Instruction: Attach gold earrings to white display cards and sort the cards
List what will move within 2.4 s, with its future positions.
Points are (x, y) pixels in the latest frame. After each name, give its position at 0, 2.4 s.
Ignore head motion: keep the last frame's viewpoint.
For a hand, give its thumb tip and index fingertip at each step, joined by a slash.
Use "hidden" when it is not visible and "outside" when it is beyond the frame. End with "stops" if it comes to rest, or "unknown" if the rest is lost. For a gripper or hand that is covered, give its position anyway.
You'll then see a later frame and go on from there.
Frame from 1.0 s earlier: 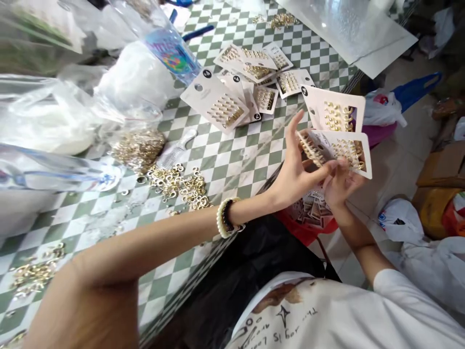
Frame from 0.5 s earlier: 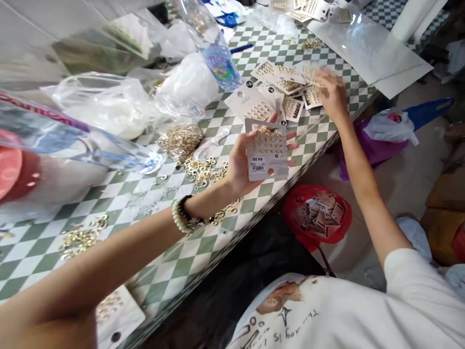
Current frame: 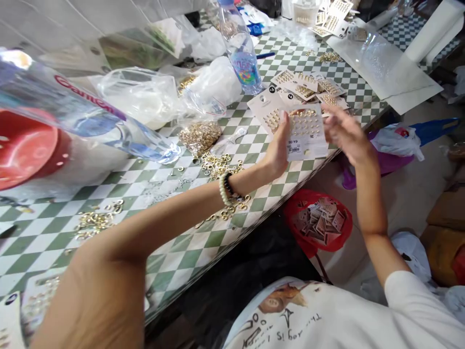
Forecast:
left hand: (289, 109)/(306, 110) (330, 230)/(329, 230)

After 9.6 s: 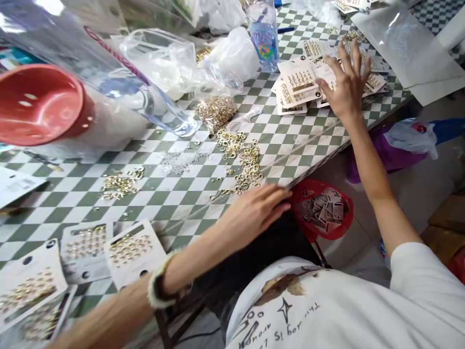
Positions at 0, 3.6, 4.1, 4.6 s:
left hand: (290, 204)/(294, 195) (305, 197)/(302, 192) (309, 201)/(305, 198) (315, 204)/(311, 199)
right hand: (314, 80)/(321, 61) (337, 204)/(339, 204) (320, 216)/(325, 213) (338, 205)/(339, 210)

